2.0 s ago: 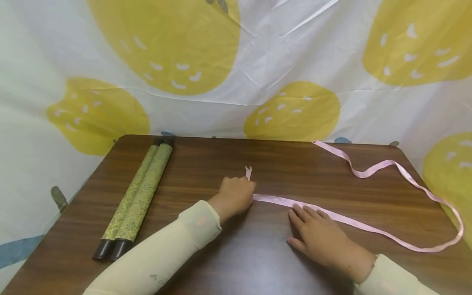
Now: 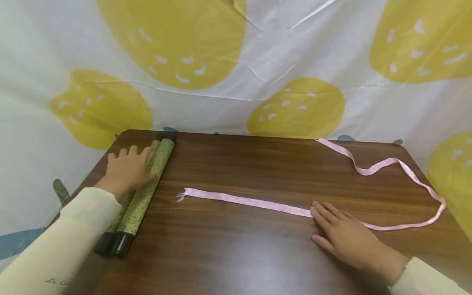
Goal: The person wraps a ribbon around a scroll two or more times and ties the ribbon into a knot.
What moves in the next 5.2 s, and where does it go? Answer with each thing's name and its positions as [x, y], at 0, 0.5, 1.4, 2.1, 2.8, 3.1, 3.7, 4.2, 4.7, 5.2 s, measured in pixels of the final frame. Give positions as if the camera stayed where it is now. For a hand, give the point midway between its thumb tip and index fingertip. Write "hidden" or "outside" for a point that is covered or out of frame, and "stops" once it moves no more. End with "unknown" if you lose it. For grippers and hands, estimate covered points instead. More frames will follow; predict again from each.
pink ribbon: [383, 229] [380, 227] [377, 221] [379, 221] [378, 221] [377, 221] [376, 221] [373, 222] [372, 222] [350, 216]
green patterned scroll: [139, 193] [139, 193] [144, 191] [200, 192] [248, 195] [261, 199] [261, 201] [262, 201] [265, 203] [272, 207]
left hand: [160, 160] [157, 169] [161, 169] [211, 173] [260, 176] [272, 180] [274, 183] [225, 203] [222, 206] [200, 203]

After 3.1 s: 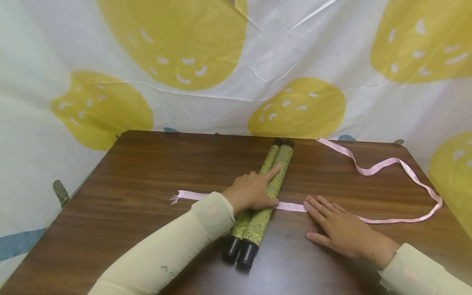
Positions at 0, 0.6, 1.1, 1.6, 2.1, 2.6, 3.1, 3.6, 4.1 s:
pink ribbon: [379, 221] [378, 222] [375, 222] [374, 222] [352, 216] [321, 209] [300, 206] stops
green patterned scroll: [263, 199] [263, 201] [263, 201] [266, 203] [273, 207] [272, 207] [273, 208] [273, 206] [274, 202]
left hand: [273, 181] [275, 183] [226, 203] [223, 207] [201, 203] [175, 198] [152, 194] [178, 188] [247, 197]

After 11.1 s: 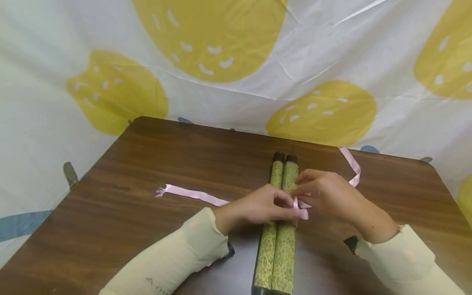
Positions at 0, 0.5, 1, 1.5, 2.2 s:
right hand: [287, 194] [289, 197] [289, 210] [292, 203] [290, 207]

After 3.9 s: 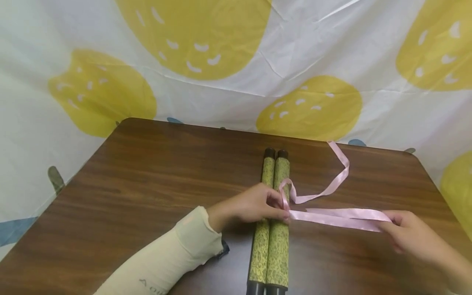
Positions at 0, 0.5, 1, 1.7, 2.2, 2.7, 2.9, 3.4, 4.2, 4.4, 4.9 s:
pink ribbon: [288, 208] [288, 207] [286, 205] [286, 205] [287, 205] [285, 206] [283, 207] [283, 209] [278, 209] [276, 210] [280, 208]
left hand: [281, 213] [281, 211] [278, 206] [278, 196] [280, 199] [274, 211] [272, 214] [276, 211] [265, 204] [262, 204] [272, 198]
right hand: [361, 221] [356, 220] [279, 210] [278, 207] [279, 204] [280, 205] [279, 204] [280, 205] [277, 207] stops

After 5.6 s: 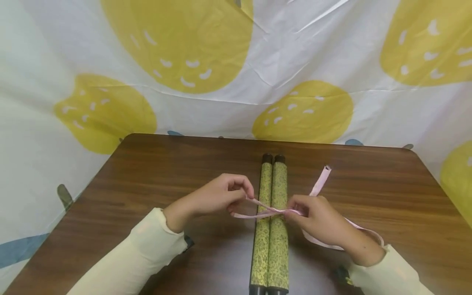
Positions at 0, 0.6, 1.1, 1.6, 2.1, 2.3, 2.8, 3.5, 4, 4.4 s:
left hand: [244, 193] [209, 190] [187, 190] [177, 193] [176, 198] [179, 195] [196, 195] [243, 218] [243, 221] [259, 219]
right hand: [278, 211] [304, 211] [341, 211] [358, 214] [350, 221] [349, 220] [354, 219] [316, 216] [302, 217] [303, 219]

